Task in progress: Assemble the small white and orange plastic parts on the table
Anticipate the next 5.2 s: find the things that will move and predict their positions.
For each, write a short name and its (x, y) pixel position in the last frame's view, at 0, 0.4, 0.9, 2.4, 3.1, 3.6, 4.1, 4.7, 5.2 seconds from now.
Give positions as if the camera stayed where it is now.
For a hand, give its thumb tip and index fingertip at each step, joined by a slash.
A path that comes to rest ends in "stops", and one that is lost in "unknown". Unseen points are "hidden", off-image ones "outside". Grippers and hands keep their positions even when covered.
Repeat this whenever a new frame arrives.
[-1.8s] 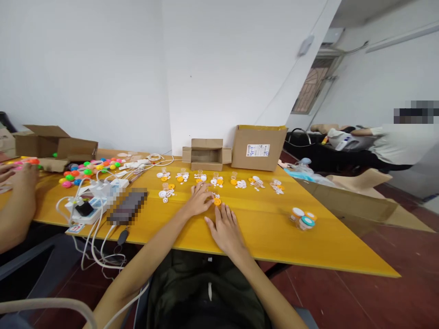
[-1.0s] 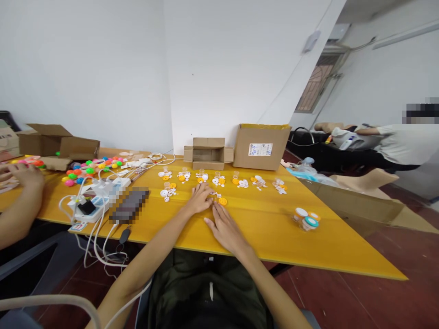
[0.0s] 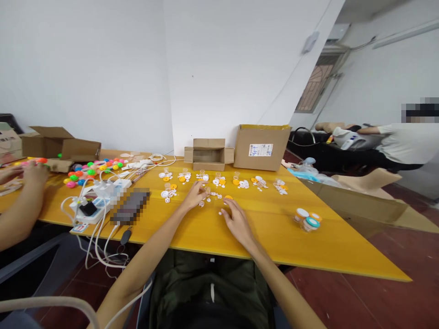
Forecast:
white round plastic base: hidden hidden hidden (207, 193) (206, 196) (210, 202) (211, 205) stops
left hand: (207, 193)/(209, 185) (203, 198)/(205, 185) (202, 191)/(202, 180) (212, 194)/(209, 191) (208, 197)/(210, 197) (211, 206)/(213, 205) (211, 193)/(212, 194) (197, 198)/(201, 188) (195, 194)/(202, 189)
right hand: (222, 210)/(218, 200) (218, 214)/(217, 216) (223, 210)/(218, 213) (211, 203)/(207, 203) (219, 200)/(212, 199) (225, 196)/(219, 196) (217, 200)/(212, 203) (213, 206)/(205, 207) (214, 204)/(207, 207)

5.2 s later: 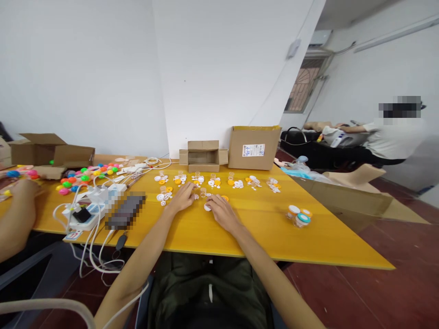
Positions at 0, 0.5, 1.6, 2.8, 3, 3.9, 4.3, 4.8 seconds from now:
left hand: (191, 196)/(198, 191) (205, 209)/(210, 203) (208, 211)/(208, 208) (210, 206)/(209, 210) stops
right hand: (210, 206)/(203, 209) (209, 204)/(206, 210) (210, 202)/(207, 208) (219, 203)/(214, 204) (219, 204)/(214, 206) (217, 205)/(213, 208) (216, 205)/(212, 209) (214, 207)/(212, 212)

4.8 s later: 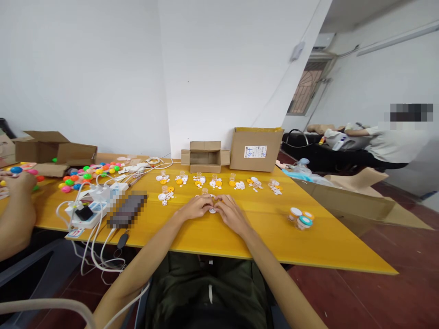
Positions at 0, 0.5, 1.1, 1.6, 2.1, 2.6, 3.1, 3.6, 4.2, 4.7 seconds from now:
right hand: (215, 207)/(213, 212) (216, 207)/(213, 213) (218, 207)/(213, 212) (219, 211)/(212, 213) (224, 202)/(218, 204) (223, 203)/(219, 205) (223, 204)/(220, 208) (223, 204)/(220, 208) (219, 206)/(215, 210) (218, 206)/(214, 210)

